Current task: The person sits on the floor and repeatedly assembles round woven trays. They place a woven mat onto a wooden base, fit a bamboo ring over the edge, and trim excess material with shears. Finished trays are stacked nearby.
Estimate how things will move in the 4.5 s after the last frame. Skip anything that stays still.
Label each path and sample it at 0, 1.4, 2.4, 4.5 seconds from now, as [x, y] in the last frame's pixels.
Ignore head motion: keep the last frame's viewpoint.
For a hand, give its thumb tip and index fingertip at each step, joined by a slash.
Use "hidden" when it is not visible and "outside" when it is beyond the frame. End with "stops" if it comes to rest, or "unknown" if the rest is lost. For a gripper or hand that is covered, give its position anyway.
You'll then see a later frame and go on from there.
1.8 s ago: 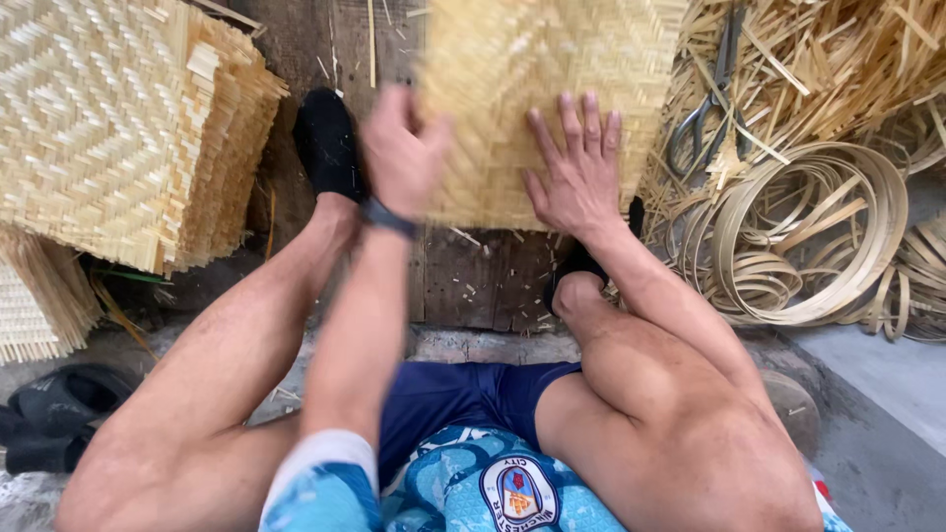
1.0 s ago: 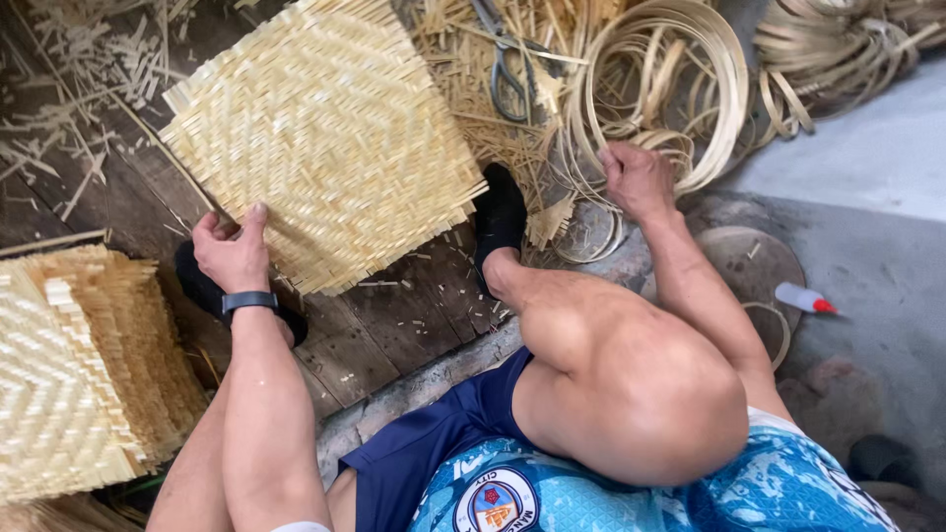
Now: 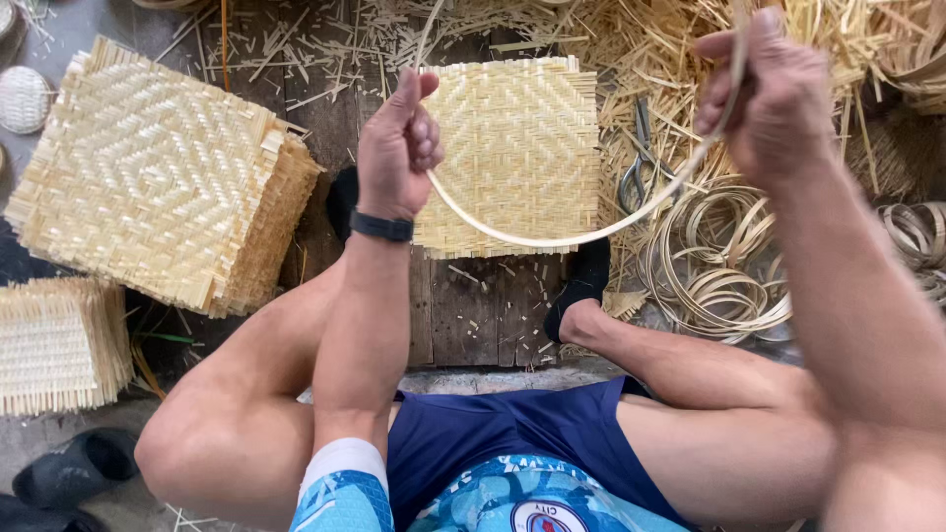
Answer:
bamboo rim ring: [576, 96] [597, 118] [598, 217] [477, 182]
left hand: [400, 74]/[435, 86] [528, 159]/[532, 141] [488, 57]/[493, 138] [388, 170]/[383, 170]
right hand: [765, 9]/[712, 56] [665, 61]/[675, 59] [500, 127]/[513, 103] [554, 150]/[561, 145]

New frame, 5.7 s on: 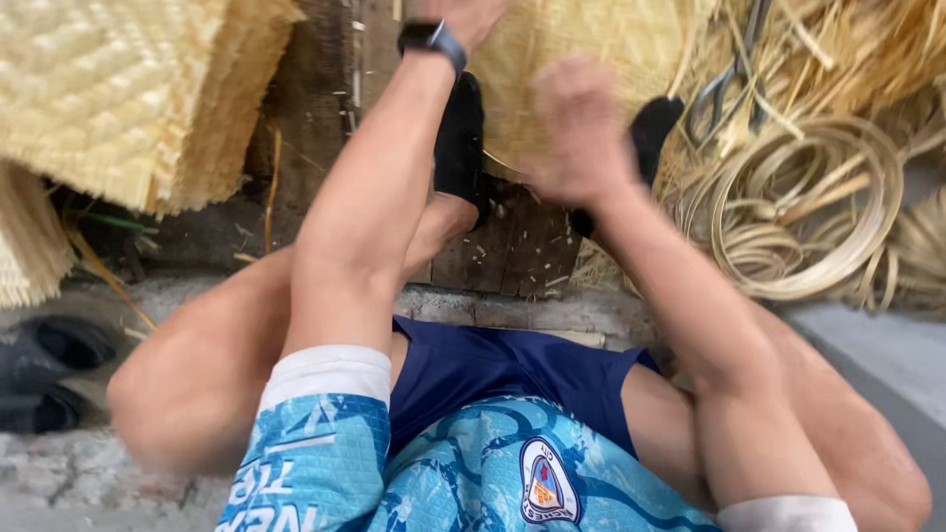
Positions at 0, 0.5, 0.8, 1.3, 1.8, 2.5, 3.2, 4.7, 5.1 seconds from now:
woven bamboo mat: [569, 52] [590, 54] [579, 46] [580, 41] [568, 45] [551, 58] [555, 43] [575, 50] [571, 51]
bamboo rim ring: [569, 52] [567, 73] [545, 74] [559, 67] [551, 60] [552, 63] [554, 47] [578, 44] [574, 49]
right hand: [530, 162]/[561, 84] [489, 171]/[503, 110] [486, 167]/[495, 107] outside outside outside [838, 82]/[865, 66] [622, 46]/outside [621, 53]/outside

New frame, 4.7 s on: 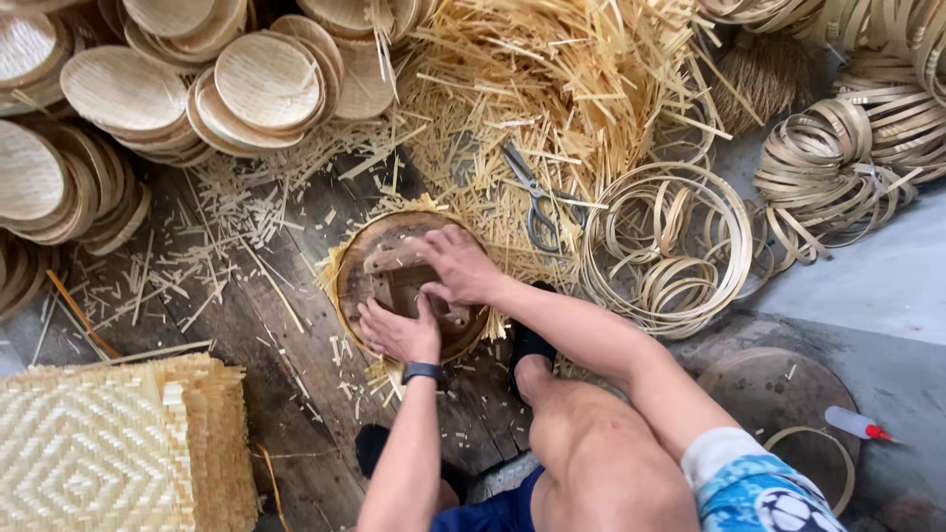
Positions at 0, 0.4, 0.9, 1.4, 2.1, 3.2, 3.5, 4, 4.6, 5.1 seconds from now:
woven bamboo mat: [414, 293] [402, 301] [415, 311] [400, 309] [401, 312] [401, 316] [396, 314] stops
bamboo rim ring: [414, 288] [403, 299] [416, 307] [403, 308] [404, 313] [402, 314] stops
round wooden base: [414, 288] [404, 298] [415, 307] [401, 308] [403, 313] [399, 314] stops
metal shears: [535, 199] [535, 199] [539, 213] [541, 233] [499, 311] [503, 263] [501, 283] [466, 256] [489, 252] [485, 251]
left hand: [418, 296]/[364, 296] [394, 326]/[362, 286] [440, 273]/[371, 288] [449, 296]/[384, 273] [452, 296]/[389, 270] [450, 322]/[401, 275] [446, 323]/[403, 275] [447, 325]/[407, 276] [431, 353]/[431, 293] [437, 347]/[408, 293]
right hand: [428, 279]/[416, 232] [426, 286]/[404, 251] [545, 257]/[565, 234] [556, 273]/[579, 232] [468, 315]/[481, 315] [494, 300]/[507, 302] [508, 303]/[527, 277] [479, 269]/[490, 247] [505, 254]/[518, 250] [507, 257]/[520, 250]

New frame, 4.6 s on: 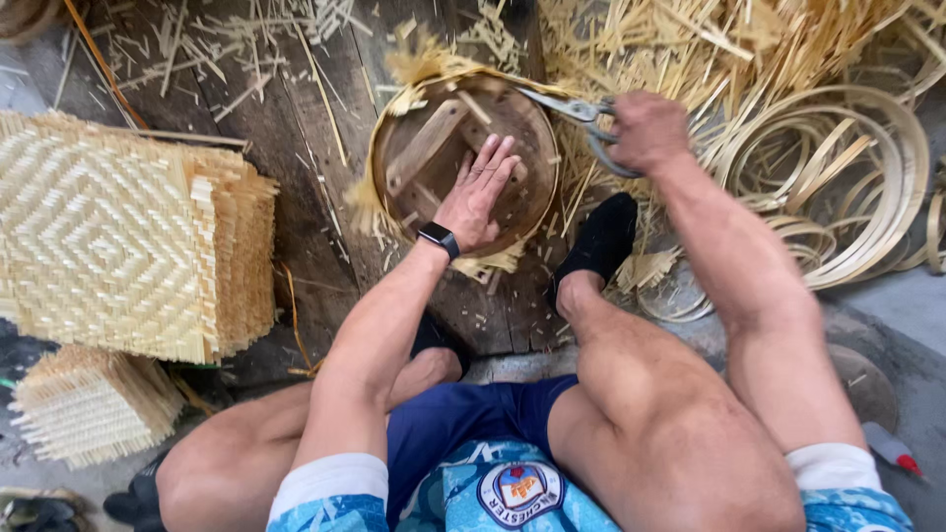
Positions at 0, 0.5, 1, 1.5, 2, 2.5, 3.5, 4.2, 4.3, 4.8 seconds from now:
woven bamboo mat: [461, 163] [463, 159] [469, 157] [469, 162] [473, 165] [481, 174] [478, 162] stops
bamboo rim ring: [464, 166] [466, 162] [470, 161] [472, 165] [474, 168] [484, 177] [480, 165] stops
round wooden base: [464, 166] [465, 162] [470, 162] [471, 165] [474, 169] [483, 177] [480, 166] stops
metal shears: [587, 115] [583, 113] [581, 111] [579, 112] [574, 106] [556, 105] [568, 106] [586, 114] stops
left hand: [494, 219]/[518, 150] [504, 213]/[488, 142] [527, 205]/[479, 140] [518, 221]/[489, 147] [509, 239]/[497, 164] [491, 256]/[509, 177] [528, 214]/[509, 129] [536, 181]/[486, 134] [547, 173]/[491, 135] [537, 220]/[552, 208]
right hand: [609, 124]/[626, 122] [610, 129]/[629, 123] [609, 125]/[622, 118] [609, 120]/[629, 109] [599, 119]/[617, 96] [589, 129]/[617, 120] [612, 116]/[618, 95] [606, 130]/[635, 115] [592, 137]/[618, 93] [606, 115]/[625, 108]

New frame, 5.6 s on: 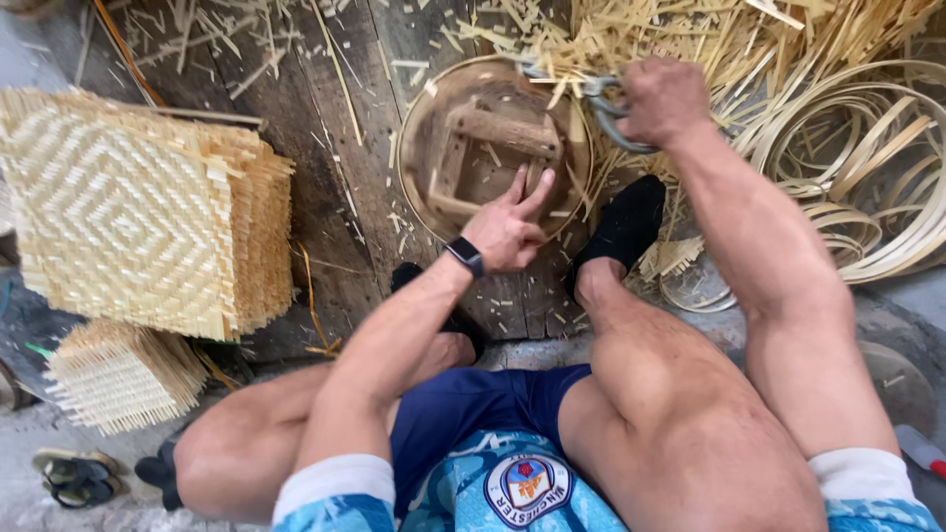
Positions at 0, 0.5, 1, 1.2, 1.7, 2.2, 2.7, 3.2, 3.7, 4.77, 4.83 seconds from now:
bamboo rim ring: [495, 154] [496, 157] [495, 155] [495, 152] [512, 158] [508, 153] [499, 151] [514, 126] [506, 112] [588, 157] [588, 157]
metal shears: [594, 89] [594, 82] [588, 78] [684, 42] [735, 47] stops
stack of large woven mats: [137, 214] [137, 214] [137, 214] [137, 214] [137, 214] [137, 214] [137, 214] [137, 214] [137, 214] [272, 235] [266, 238]
left hand: [525, 241]/[539, 238] [493, 256]/[509, 249] [482, 257]/[493, 252] [501, 231]/[504, 235] [548, 68]/[535, 63] [464, 53]/[442, 79] [407, 119]/[401, 124] [431, 177]/[433, 184] [488, 201]/[482, 203] [280, 318]/[311, 288] [280, 321]/[311, 288]
right hand: [619, 96]/[638, 81] [632, 101]/[648, 89] [609, 103]/[623, 84] [682, 56]/[703, 57] [585, 141]/[596, 142] [590, 159]/[604, 156] [585, 165]/[598, 156] [606, 129]/[617, 113] [609, 134]/[616, 133] [288, 172]/[320, 135] [288, 173]/[319, 137]

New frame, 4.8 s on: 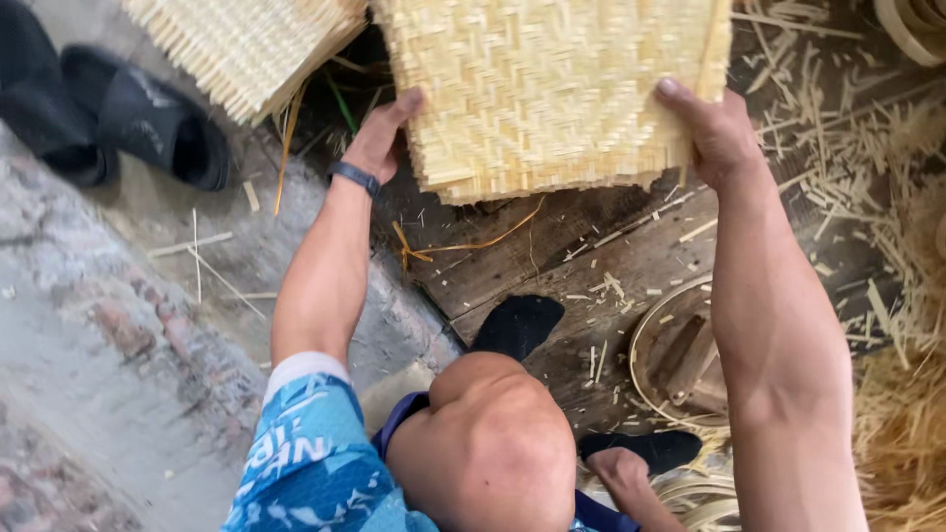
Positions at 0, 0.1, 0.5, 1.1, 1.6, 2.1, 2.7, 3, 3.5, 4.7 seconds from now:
bamboo rim ring: [702, 352] [702, 352] [702, 352] [702, 352] [702, 352] [702, 352] [702, 352] [702, 352] [798, 284] [735, 251]
round wooden base: [689, 358] [689, 358] [689, 358] [689, 358] [689, 358] [689, 358] [689, 358] [689, 358] [806, 287] hidden
stack of large woven mats: [554, 74] [545, 66] [536, 35] [539, 43] [542, 31] [348, 60] [436, 100] stops
stack of small woven mats: [251, 37] [251, 37] [235, 23] outside outside outside outside outside hidden hidden
left hand: [410, 98]/[426, 99] [407, 100]/[426, 99] [233, 65]/[262, 51] [273, 27]/[295, 36] [379, 39]/[411, 47] [227, 164]/[247, 140] [532, 190]/[516, 147] [695, 251]/[673, 233] [782, 274]/[760, 232] [792, 139]/[748, 138]
right hand: [657, 89]/[667, 91] [653, 87]/[665, 90] [639, 61]/[648, 60] [641, 78]/[653, 75] [648, 77]/[665, 73] [509, 116]/[519, 101] [810, 300]/[814, 287] [869, 420]/[879, 412] [777, 293]/[794, 284] [768, 376]/[725, 353]

